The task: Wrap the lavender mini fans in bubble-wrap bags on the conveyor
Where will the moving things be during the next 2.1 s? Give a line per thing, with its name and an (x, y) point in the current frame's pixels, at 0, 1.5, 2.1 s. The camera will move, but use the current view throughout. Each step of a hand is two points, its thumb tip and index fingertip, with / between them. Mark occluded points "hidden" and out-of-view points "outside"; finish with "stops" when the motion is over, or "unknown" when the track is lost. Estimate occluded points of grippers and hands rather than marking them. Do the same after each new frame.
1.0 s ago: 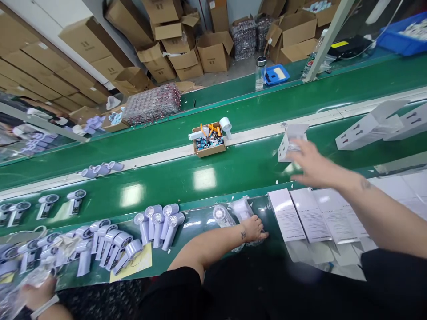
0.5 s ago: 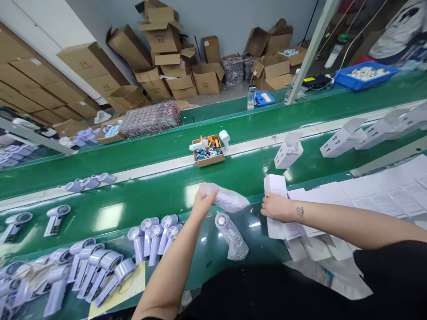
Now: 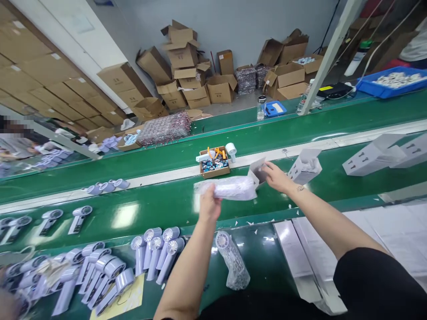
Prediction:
bubble-wrapped lavender fan: (230, 188) (270, 177) (270, 177)
bubble-wrapped lavender fan: (232, 260) (227, 260) (198, 246)
white product box: (258, 172) (266, 180) (266, 180)
white product box: (294, 251) hidden (220, 248)
left hand: (215, 183)/(215, 183) (234, 269)/(244, 263) (182, 237)/(183, 231)

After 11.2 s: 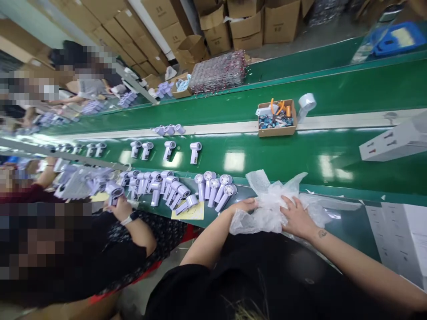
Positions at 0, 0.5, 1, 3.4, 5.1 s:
pile of bubble-wrap bags: (275, 206) (280, 208) (279, 205) (286, 206) hidden
lavender mini fan: hidden hidden hidden (222, 184) (386, 280)
lavender mini fan: (225, 196) (225, 196) (226, 195) (259, 209) (259, 209)
right hand: (283, 223)/(277, 208) (284, 221)/(275, 207) (277, 220)/(270, 202) unknown

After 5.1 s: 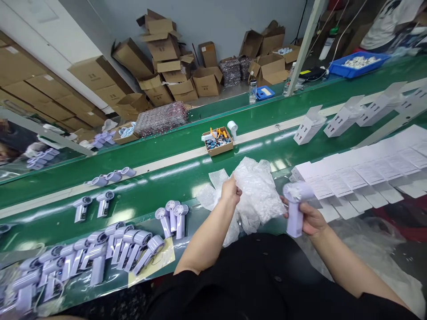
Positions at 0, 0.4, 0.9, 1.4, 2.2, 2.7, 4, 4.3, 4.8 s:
lavender mini fan: (296, 206) (294, 205) (300, 200) (293, 222) (297, 225) (296, 229) (262, 147) (290, 120) (301, 129)
white product box: hidden hidden hidden hidden hidden (302, 184) (291, 139) (288, 141) (293, 139)
bubble-wrap bag: hidden hidden (260, 204) (266, 208) (274, 212) (294, 224) (265, 147) (289, 119) (301, 128)
right hand: (299, 206)/(288, 197) (290, 201)/(286, 197) (304, 193)/(294, 191) (292, 217)/(279, 207) (293, 213)/(291, 206) (303, 218)/(311, 229) (303, 131)/(295, 130) (297, 132)/(292, 132) (302, 134)/(296, 127)

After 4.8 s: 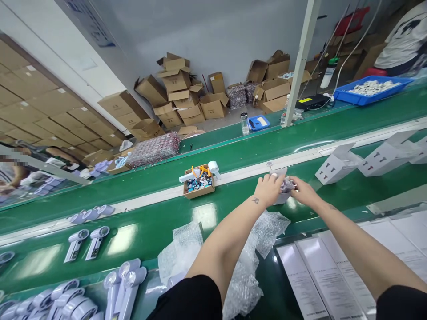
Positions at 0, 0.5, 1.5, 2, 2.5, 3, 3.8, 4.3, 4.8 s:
pile of bubble-wrap bags: (230, 258) (225, 262) (213, 285) (212, 284) (211, 282) (186, 306) stops
lavender mini fan: (286, 186) (295, 178) hidden hidden hidden hidden hidden hidden hidden
lavender mini fan: (132, 291) (132, 291) (132, 291) (132, 291) (131, 295) (192, 309) outside outside outside
white product box: (282, 190) (289, 184) hidden hidden hidden hidden hidden hidden hidden
bubble-wrap bag: (286, 185) (295, 177) hidden hidden hidden hidden hidden hidden hidden
bubble-wrap bag: hidden hidden hidden hidden hidden (156, 273) outside (181, 313) outside
left hand: (285, 192)/(286, 179) (265, 232)/(250, 211) outside outside (116, 319)/outside (149, 304)/(155, 304) outside outside outside
right hand: (290, 189)/(284, 179) (302, 180)/(300, 171) (247, 289)/(242, 277) unknown

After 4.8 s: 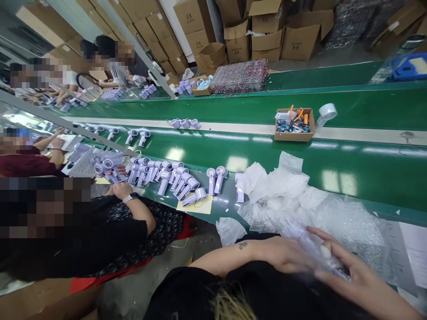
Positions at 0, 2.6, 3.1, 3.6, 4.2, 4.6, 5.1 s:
lavender mini fan: (314, 249) (292, 192) stops
bubble-wrap bag: (310, 246) (290, 194) stops
bubble-wrap bag: hidden (237, 181) (232, 189) (228, 196) (228, 195) (269, 189) (281, 199)
left hand: (303, 270)/(312, 277) (246, 199)/(243, 195) unknown

